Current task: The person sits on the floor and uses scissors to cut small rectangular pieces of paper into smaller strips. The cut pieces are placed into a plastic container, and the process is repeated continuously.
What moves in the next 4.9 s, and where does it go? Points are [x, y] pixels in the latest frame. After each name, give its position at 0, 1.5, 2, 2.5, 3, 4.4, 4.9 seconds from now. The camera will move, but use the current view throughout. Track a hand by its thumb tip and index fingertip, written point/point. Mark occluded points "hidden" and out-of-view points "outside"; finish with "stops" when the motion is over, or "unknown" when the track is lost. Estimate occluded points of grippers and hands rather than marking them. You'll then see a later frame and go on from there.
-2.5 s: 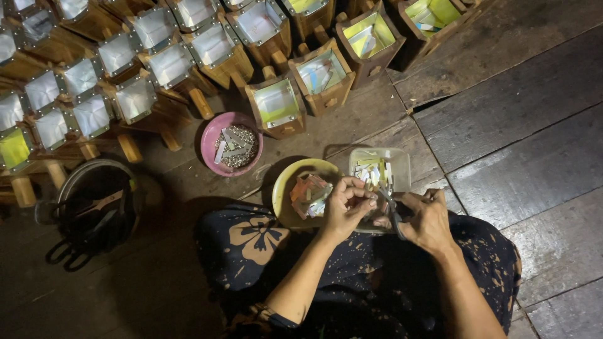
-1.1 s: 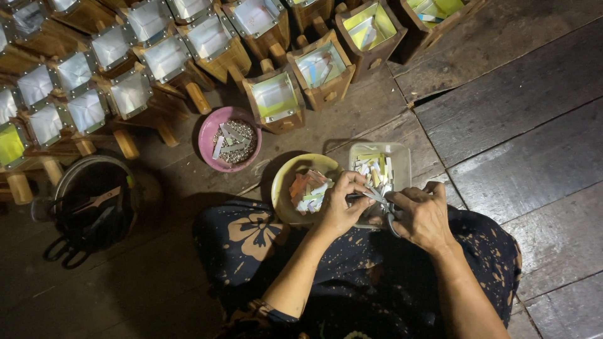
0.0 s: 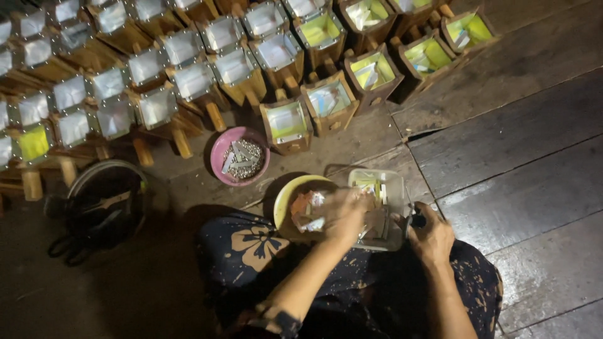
metal scissors: [410, 211] [412, 254] [402, 255] [389, 260] [388, 263] [380, 260] [379, 258]
left hand: [372, 195]/[368, 194] [361, 243]/[366, 229] [374, 239]/[376, 234] [373, 242]/[373, 238] [373, 235]/[373, 230] [379, 251]/[376, 249] [380, 251]/[375, 250]
right hand: [402, 223]/[413, 207] [396, 256]/[405, 248] [382, 257]/[396, 245] [374, 271]/[387, 249] [374, 269]/[388, 249] [375, 274]/[383, 256] [374, 273]/[382, 260]

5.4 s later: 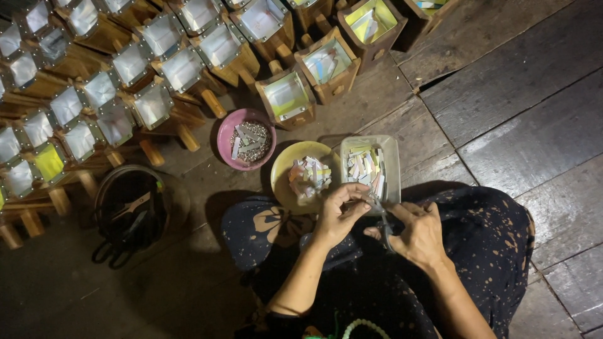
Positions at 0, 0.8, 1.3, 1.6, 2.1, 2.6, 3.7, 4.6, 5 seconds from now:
small yellow-green paper strip: [368, 198] [365, 202] [365, 199] [368, 200] [363, 208] [362, 201] [365, 203] [360, 207] [360, 207]
left hand: [370, 203]/[368, 187] [370, 210]/[364, 195] [362, 197]/[354, 188] [361, 196]/[352, 190] [369, 202]/[364, 189] [371, 208]/[362, 193] [373, 210]/[360, 198] [364, 216]/[360, 198] [364, 216]/[359, 199]
right hand: [376, 233]/[386, 214] [378, 233]/[382, 211] [367, 230]/[375, 214] [364, 227]/[371, 213] [370, 234]/[380, 217] [380, 234]/[382, 216] [375, 230]/[383, 214] [376, 234]/[379, 215] [375, 233]/[377, 215]

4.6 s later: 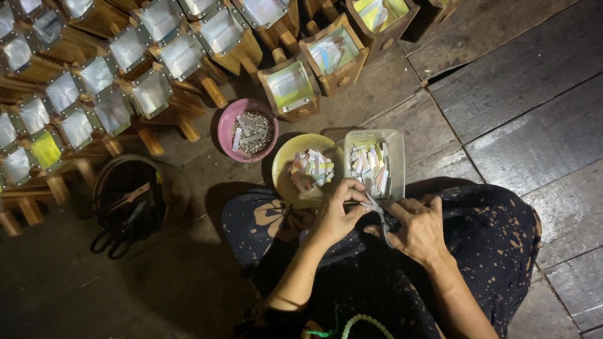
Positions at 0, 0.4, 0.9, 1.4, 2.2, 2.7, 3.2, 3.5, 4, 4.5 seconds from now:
metal scissors: [381, 213] [381, 214] [380, 213] [402, 218] [410, 204] [402, 203] [401, 203] [390, 203] [385, 202] [384, 202]
left hand: [368, 210]/[364, 192] [369, 210]/[364, 193] [368, 210]/[363, 194] [336, 182]/[338, 175] [387, 181]/[382, 177] [372, 188]/[369, 171] [372, 183]/[375, 184] [374, 191]/[368, 178] [377, 196]/[366, 181] [377, 198]/[366, 185]
right hand: [380, 228]/[383, 210] [379, 228]/[381, 210] [381, 228]/[384, 212] [395, 215]/[405, 199] [392, 210]/[408, 194] [390, 215]/[403, 192] [388, 215]/[401, 193] [389, 221]/[393, 202] [385, 222]/[388, 199] [383, 220]/[388, 200]

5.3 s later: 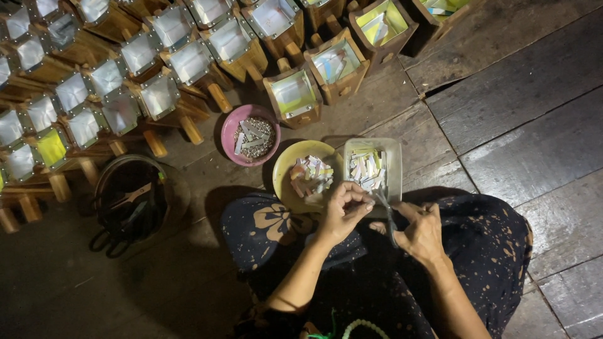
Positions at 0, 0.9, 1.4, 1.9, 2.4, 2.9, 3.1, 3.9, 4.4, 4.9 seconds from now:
metal scissors: [389, 214] [381, 216] [381, 217] [385, 220] [381, 218] [378, 217] [378, 217] [377, 216] [378, 216] [386, 217]
left hand: [373, 205]/[362, 190] [369, 211]/[364, 198] [371, 210]/[364, 197] [359, 199]/[350, 195] [363, 203]/[358, 195] [368, 211]/[362, 195] [370, 211]/[363, 196] [369, 211]/[361, 198] [371, 210]/[365, 204] [367, 207]/[366, 198]
right hand: [381, 229]/[392, 211] [379, 233]/[383, 215] [378, 235]/[383, 215] [362, 231]/[370, 217] [371, 232]/[379, 213] [380, 236]/[380, 214] [382, 235]/[381, 214] [365, 231]/[376, 210] [368, 227]/[376, 208] [373, 236]/[382, 209]

